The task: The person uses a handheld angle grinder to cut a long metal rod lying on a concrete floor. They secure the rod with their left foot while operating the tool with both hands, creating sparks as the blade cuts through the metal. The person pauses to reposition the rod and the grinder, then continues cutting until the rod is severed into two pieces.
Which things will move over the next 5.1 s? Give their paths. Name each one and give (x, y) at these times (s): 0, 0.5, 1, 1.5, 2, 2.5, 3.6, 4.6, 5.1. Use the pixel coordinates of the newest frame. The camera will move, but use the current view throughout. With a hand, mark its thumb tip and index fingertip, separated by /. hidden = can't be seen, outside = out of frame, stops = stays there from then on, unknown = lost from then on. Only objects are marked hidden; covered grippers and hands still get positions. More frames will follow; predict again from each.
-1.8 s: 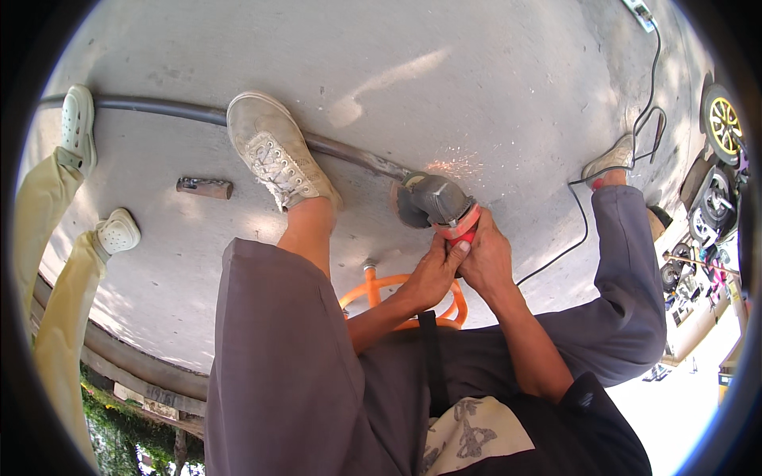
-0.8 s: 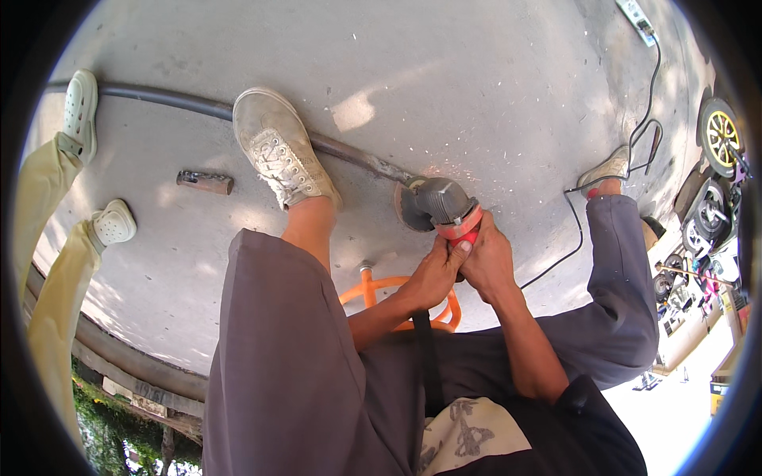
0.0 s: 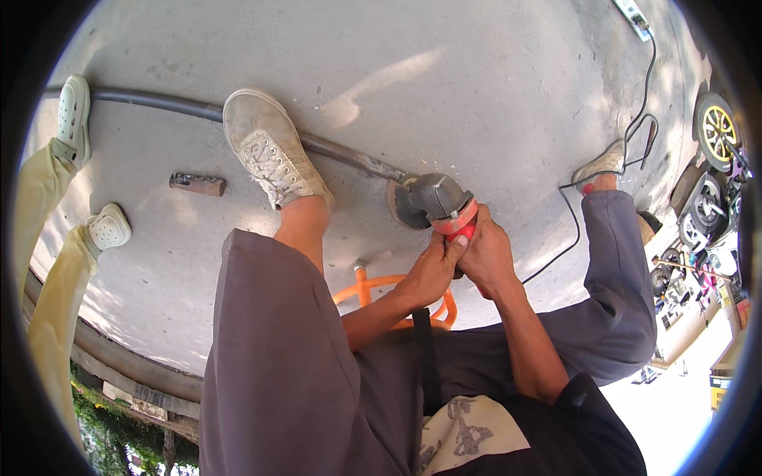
red and grey angle grinder: (442, 206) (444, 205) (446, 206) (443, 203) (440, 199) (442, 204) (437, 199) (445, 227) (440, 210)
left hand: (462, 232)/(455, 228) (463, 232)/(455, 227) (466, 231)/(458, 226) (461, 230)/(454, 228) (458, 227)/(453, 223) (461, 229)/(455, 226) (456, 228)/(453, 225) (462, 263)/(452, 250) (457, 246)/(448, 234)
right hand: (449, 233)/(470, 216) (450, 232)/(471, 218) (452, 230)/(473, 219) (447, 231)/(469, 217) (444, 228)/(468, 215) (447, 232)/(469, 217) (441, 229)/(466, 217) (446, 266)/(469, 240) (443, 246)/(466, 226)

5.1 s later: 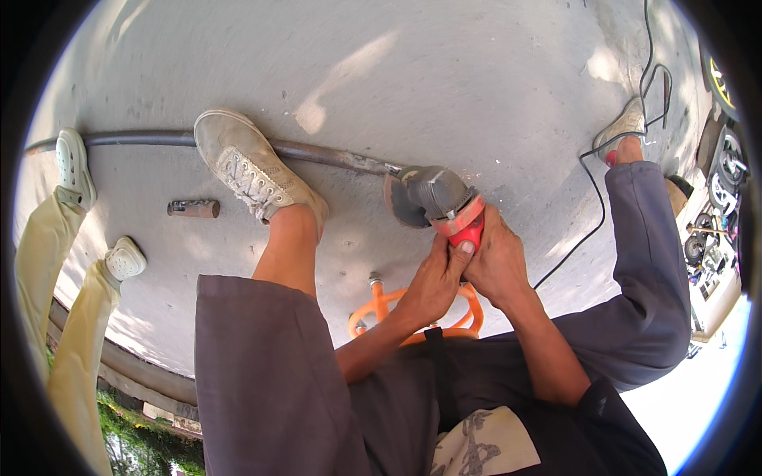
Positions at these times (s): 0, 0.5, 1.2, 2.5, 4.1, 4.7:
left hand: (466, 240)/(459, 227) (470, 235)/(465, 223) (473, 228)/(465, 218) (478, 220)/(473, 218) (473, 218)/(470, 218) (468, 218)/(468, 215)
right hand: (453, 241)/(476, 216) (455, 241)/(478, 214) (459, 234)/(479, 209) (463, 228)/(482, 204) stops

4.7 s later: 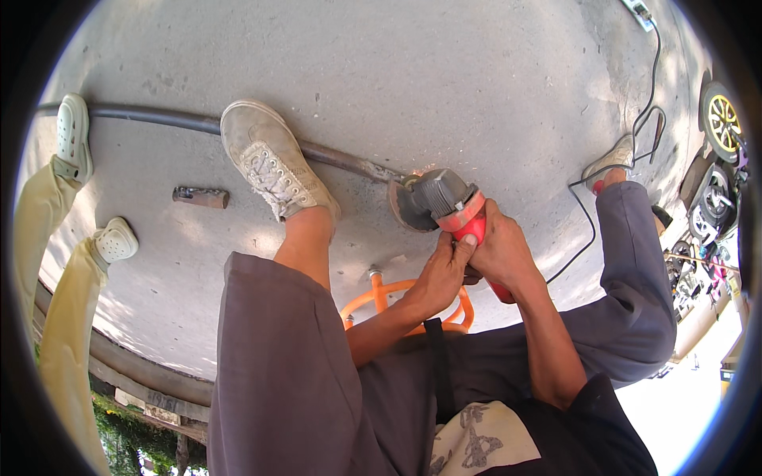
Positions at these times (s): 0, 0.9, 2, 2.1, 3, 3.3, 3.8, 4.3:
red and grey angle grinder: (448, 202) (449, 205) (442, 208) (444, 209) (455, 218) (453, 212) stops
left hand: (470, 232)/(466, 228) (474, 233)/(468, 229) (462, 242)/(458, 229) (463, 243)/(459, 231) (479, 249)/(471, 238) (476, 239)/(470, 231) stops
right hand: (461, 235)/(479, 217) (459, 239)/(478, 217) (451, 245)/(473, 216) (452, 244)/(473, 217) (459, 256)/(482, 233) (461, 246)/(482, 229) stops

